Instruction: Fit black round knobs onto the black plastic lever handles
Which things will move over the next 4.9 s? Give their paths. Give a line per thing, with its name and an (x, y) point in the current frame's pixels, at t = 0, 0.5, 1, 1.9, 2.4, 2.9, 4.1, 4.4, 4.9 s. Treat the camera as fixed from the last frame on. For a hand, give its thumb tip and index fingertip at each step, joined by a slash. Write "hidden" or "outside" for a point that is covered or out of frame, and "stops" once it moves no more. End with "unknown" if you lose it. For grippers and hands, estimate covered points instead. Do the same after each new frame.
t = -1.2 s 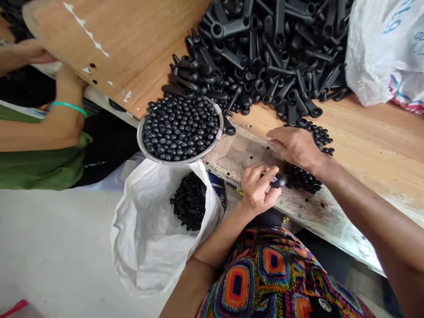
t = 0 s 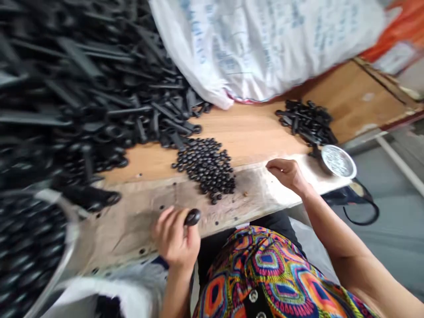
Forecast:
black plastic lever handle: (190, 218) (227, 201) (241, 219) (229, 202) (260, 191) (266, 181) (274, 192) (275, 194) (273, 191)
black round knob: hidden hidden hidden hidden hidden hidden (294, 185) (292, 179) (282, 179)
left hand: (192, 218)/(189, 211) (231, 197)/(228, 193) (245, 226)/(241, 206) (235, 205)/(231, 194) (266, 193)/(263, 184) (274, 185)/(269, 175) (283, 197)/(282, 194) (284, 197)/(283, 193) (282, 193)/(281, 190)
right hand: (272, 170)/(267, 171) (326, 161)/(323, 161) (249, 183)/(244, 186) (239, 183)/(237, 184) (279, 185)/(277, 188) (279, 182)/(278, 184) (298, 189)/(293, 182) (291, 185)/(293, 183) (282, 183)/(282, 179)

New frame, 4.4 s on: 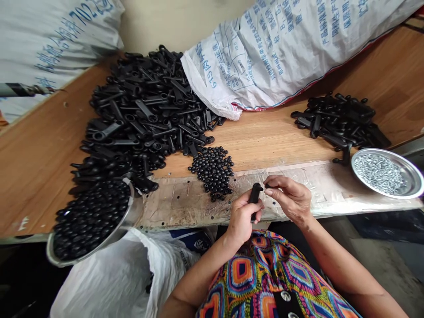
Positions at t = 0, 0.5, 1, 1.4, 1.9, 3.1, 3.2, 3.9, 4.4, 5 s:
black plastic lever handle: (254, 200) (253, 196) (252, 192) (256, 191) (261, 181) (262, 184) (255, 186) hidden hidden (206, 212)
left hand: (262, 203)/(263, 200) (261, 199)/(263, 196) (255, 198)/(254, 182) (253, 201)/(253, 181) (257, 192)/(259, 176) (263, 190)/(266, 183) (258, 190)/(258, 184) unknown
right hand: (267, 192)/(268, 190) (261, 189)/(259, 185) (261, 195)/(263, 187) (267, 195)/(266, 189) (266, 184)/(264, 181) (330, 227)/(327, 231) (318, 223)/(317, 227) (224, 190)/(219, 184) (232, 185)/(228, 181) (250, 204)/(251, 194)

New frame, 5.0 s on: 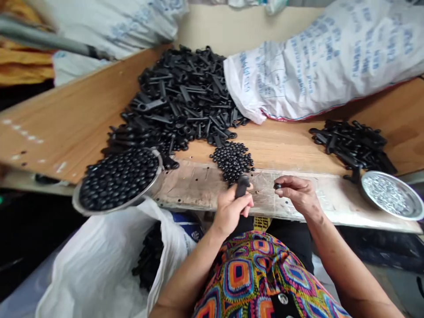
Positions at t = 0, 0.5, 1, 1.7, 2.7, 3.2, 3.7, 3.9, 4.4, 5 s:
black plastic lever handle: (241, 188) (286, 184) (282, 182) (287, 181) (290, 186) (295, 178) (299, 170) (331, 135) hidden hidden
black round knob: (278, 186) (306, 187) (303, 183) (299, 183) (298, 187) hidden hidden hidden hidden hidden
left hand: (249, 194)/(250, 189) (291, 189)/(292, 187) (286, 186)/(286, 187) (282, 186)/(285, 172) (283, 188)/(287, 177) (283, 197)/(282, 196) (281, 184)/(279, 167) (248, 167)/(245, 157) (189, 158)/(186, 153) (190, 155)/(191, 151)
right hand: (276, 193)/(277, 184) (308, 193)/(304, 184) (305, 187)/(299, 181) (304, 180)/(296, 183) (301, 181)/(297, 190) (290, 173)/(284, 163) (310, 175)/(304, 171) (340, 138)/(341, 135) (298, 151)/(297, 146) (252, 171)/(246, 167)

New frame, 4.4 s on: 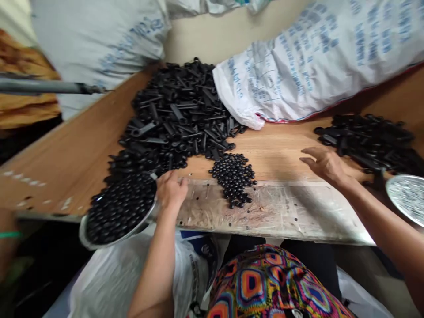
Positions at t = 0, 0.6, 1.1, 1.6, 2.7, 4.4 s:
heap of black lever handles: (179, 115) (179, 115) (179, 115) (179, 115) (181, 114) (197, 135)
left hand: (183, 178)/(180, 173) (186, 174)/(187, 168) (204, 165)/(207, 169) (219, 165)/(220, 157) (168, 93)/(171, 97) (180, 97)/(169, 91)
right hand: (300, 158)/(298, 152) (251, 186)/(244, 181) (240, 145)/(237, 146) (226, 156)/(222, 157) (211, 107)/(208, 104) (191, 104)/(193, 101)

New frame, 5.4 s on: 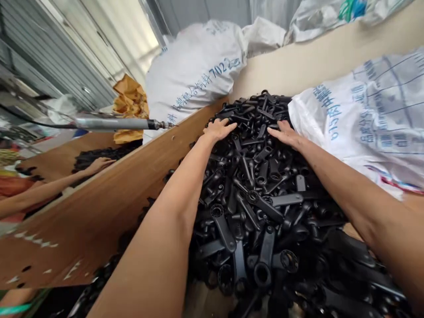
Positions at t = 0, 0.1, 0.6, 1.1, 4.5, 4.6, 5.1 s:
heap of black lever handles: (258, 194) (258, 193) (260, 196) (262, 196) (268, 219) stops
left hand: (238, 126)/(230, 121) (239, 132)/(227, 123) (245, 156)/(241, 149) (236, 127)/(230, 124) unknown
right hand: (267, 128)/(275, 122) (258, 136)/(265, 132) (251, 166)/(246, 156) (268, 131)/(272, 126) unknown

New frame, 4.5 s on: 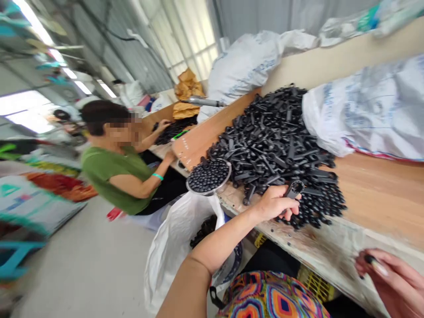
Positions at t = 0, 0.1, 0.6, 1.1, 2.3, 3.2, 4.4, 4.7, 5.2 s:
black plastic lever handle: (291, 193) (319, 207) (364, 266) (378, 254) (346, 232) (377, 264) hidden hidden hidden
black round knob: hidden (378, 262) outside outside (362, 239) (387, 270) hidden hidden hidden
black plastic lever handle: hidden hidden (250, 194) (250, 194) (250, 194) (250, 194) (252, 188) (250, 187) (304, 205)
left hand: (295, 205)/(296, 201) (327, 219)/(328, 218) (363, 258)/(379, 273) (380, 266)/(367, 253) (338, 234)/(347, 218) (369, 257)/(374, 260) (252, 192)/(246, 193) (255, 192)/(252, 187) (312, 213)/(310, 209)

